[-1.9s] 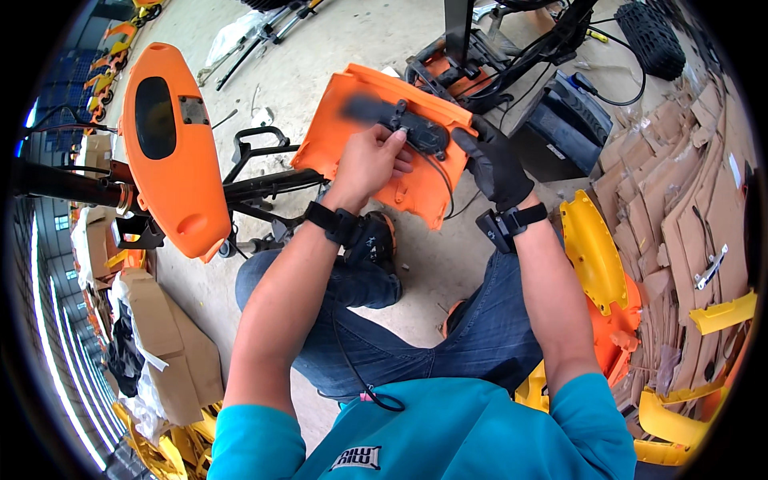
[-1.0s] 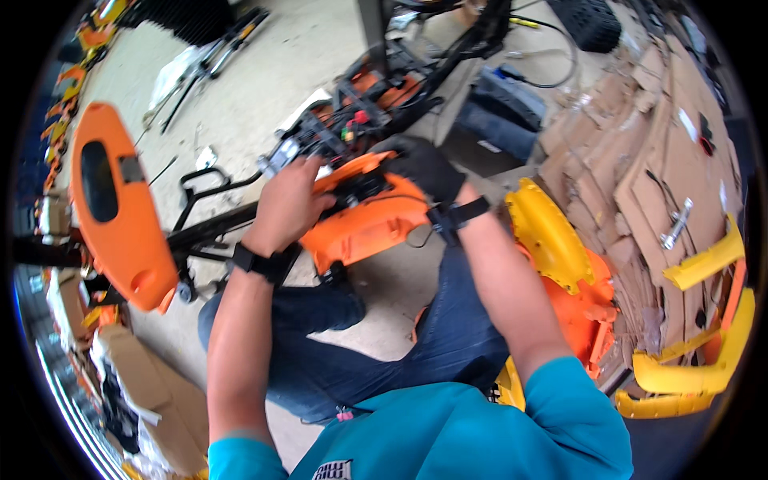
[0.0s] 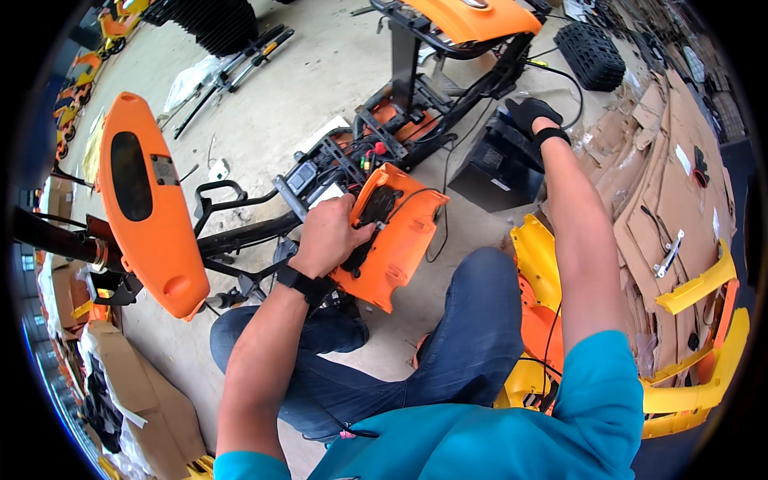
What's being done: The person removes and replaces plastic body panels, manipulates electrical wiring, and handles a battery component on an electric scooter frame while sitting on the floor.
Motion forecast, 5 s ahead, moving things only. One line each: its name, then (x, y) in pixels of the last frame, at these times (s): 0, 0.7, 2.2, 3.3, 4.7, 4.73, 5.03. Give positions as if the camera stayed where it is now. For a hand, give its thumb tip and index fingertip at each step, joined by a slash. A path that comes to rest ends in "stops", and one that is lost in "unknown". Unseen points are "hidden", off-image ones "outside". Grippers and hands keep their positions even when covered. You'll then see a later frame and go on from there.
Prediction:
orange plastic panel with black light module and lead: (386, 234) (351, 218) (319, 181) (358, 224) (346, 224) stops
left hand: (371, 225)/(350, 217) (335, 215)/(314, 212) (288, 164)/(283, 158) (338, 205)/(322, 192) (526, 166)/(515, 135) stops
right hand: (510, 101)/(526, 105) (510, 102)/(520, 106) (510, 105)/(517, 107) (513, 109)/(516, 111) (514, 113)/(519, 113) (513, 112)/(520, 114) (507, 116)/(518, 123)

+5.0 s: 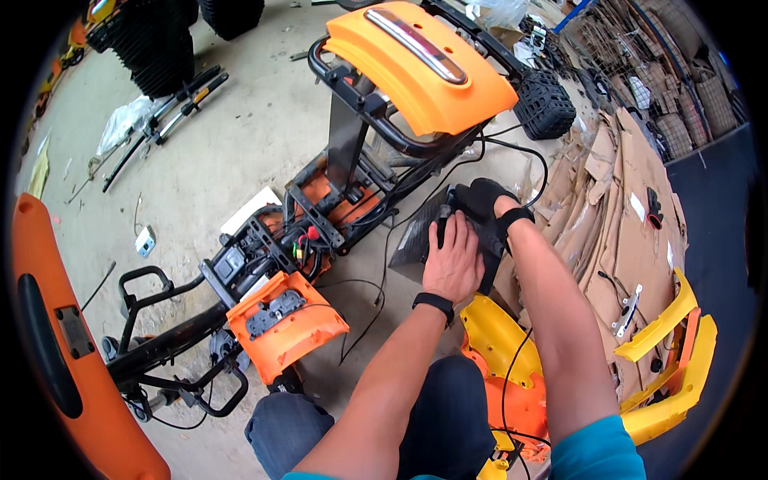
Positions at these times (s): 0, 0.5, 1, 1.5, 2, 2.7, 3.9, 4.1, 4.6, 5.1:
orange plastic panel with black light module and lead: (286, 324) (286, 324) (286, 324) (288, 320) (290, 317) (272, 273) (261, 151) (257, 146) (250, 150) (246, 152)
thick black power cable with plug: (545, 170) (563, 173) (558, 200) stops
left hand: (480, 256)/(470, 223) (480, 255)/(470, 223) (332, 289)/(321, 266) (268, 312)/(247, 286) (268, 318)/(248, 296) (238, 284)/(208, 240) (205, 301)/(216, 295) (222, 303)/(228, 298) (271, 332)/(257, 310) (253, 348)/(241, 328)
right hand: (458, 191)/(469, 196) (488, 218)/(504, 210) (473, 270)/(476, 255) (312, 336)/(325, 319) (325, 311)/(332, 300) (333, 265)/(333, 272) (267, 125)/(262, 129) (289, 167)/(292, 157) (281, 169)/(279, 177) (247, 173)/(246, 174)

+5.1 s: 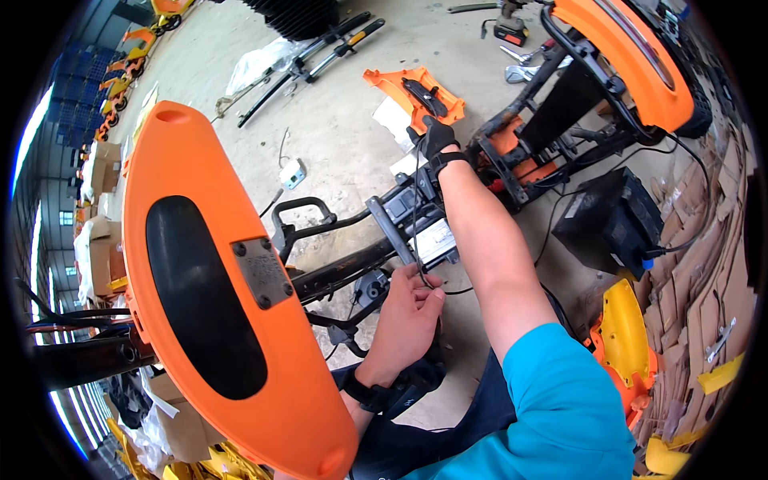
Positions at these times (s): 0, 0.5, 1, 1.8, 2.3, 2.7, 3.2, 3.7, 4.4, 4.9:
orange plastic panel with black light module and lead: (418, 96) (425, 128) stops
thin black wire with connector: (550, 226) (550, 226) (550, 226) (550, 226) (550, 226) (550, 226) (559, 212) (556, 248) (547, 230) (539, 230)
left hand: (439, 293)/(425, 271) (423, 257)/(424, 241) (452, 254)/(455, 248) (467, 233)/(476, 232) (497, 285)/(499, 287) (487, 272)/(490, 273) (477, 230)/(484, 233) (469, 233)/(478, 235) stops
right hand: (419, 117)/(416, 118) (458, 159)/(457, 155) (489, 257)/(493, 258) (473, 260)/(473, 258) (464, 254)/(464, 249) (529, 241)/(530, 237) (531, 262)/(530, 258) (505, 250)/(504, 249) (496, 245)/(494, 241) (496, 246)/(493, 241)

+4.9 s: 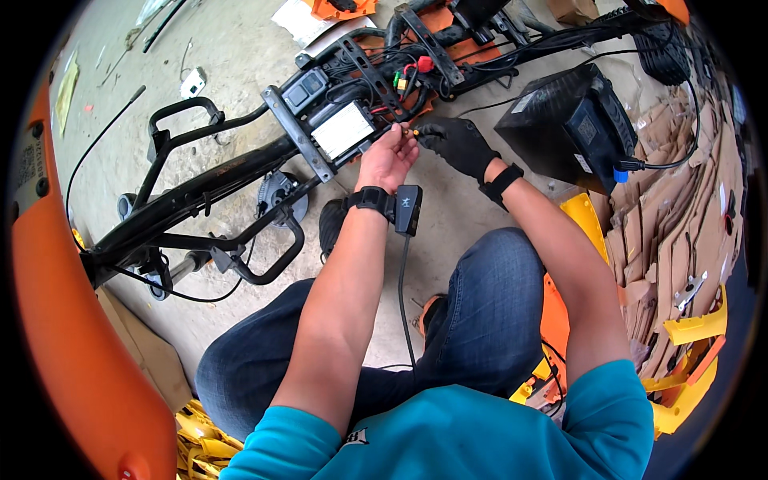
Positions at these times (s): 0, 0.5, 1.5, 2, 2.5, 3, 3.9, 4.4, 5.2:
thick black power cable with plug: (696, 130) (696, 130) (696, 130) (696, 130) (696, 130) (683, 123) stops
thin black wire with connector: (482, 108) (490, 135) (499, 146) (501, 148) (473, 121) (511, 119) (483, 125) (469, 128) (469, 128)
left hand: (395, 124)/(405, 125) (397, 124)/(406, 126) (399, 127)/(407, 130) (400, 125)/(407, 126) (434, 140)/(438, 147) (540, 153)/(528, 150) (605, 287)/(625, 274) (558, 272)/(555, 261) (632, 380)/(640, 357)
right hand: (425, 136)/(421, 131) (426, 139)/(425, 134) (423, 140)/(425, 142) (420, 143)/(421, 143) (552, 170)/(549, 156) (625, 162)/(618, 156) (714, 306)/(722, 293) (668, 241)/(667, 232) (706, 162)/(692, 150)

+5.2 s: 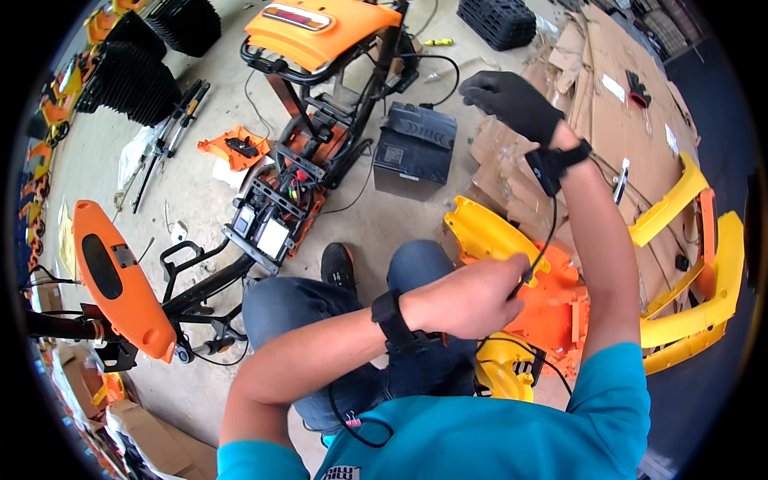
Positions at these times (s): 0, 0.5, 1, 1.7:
thick black power cable with plug: (456, 74) (452, 59) (426, 55) (470, 64)
left hand: (517, 302)/(515, 279) (445, 248)/(442, 208) (439, 224)/(439, 204) (463, 238)/(461, 224)
right hand: (469, 92)/(468, 94) (435, 99)/(434, 97) (438, 78)/(439, 75) (416, 104)/(410, 91)

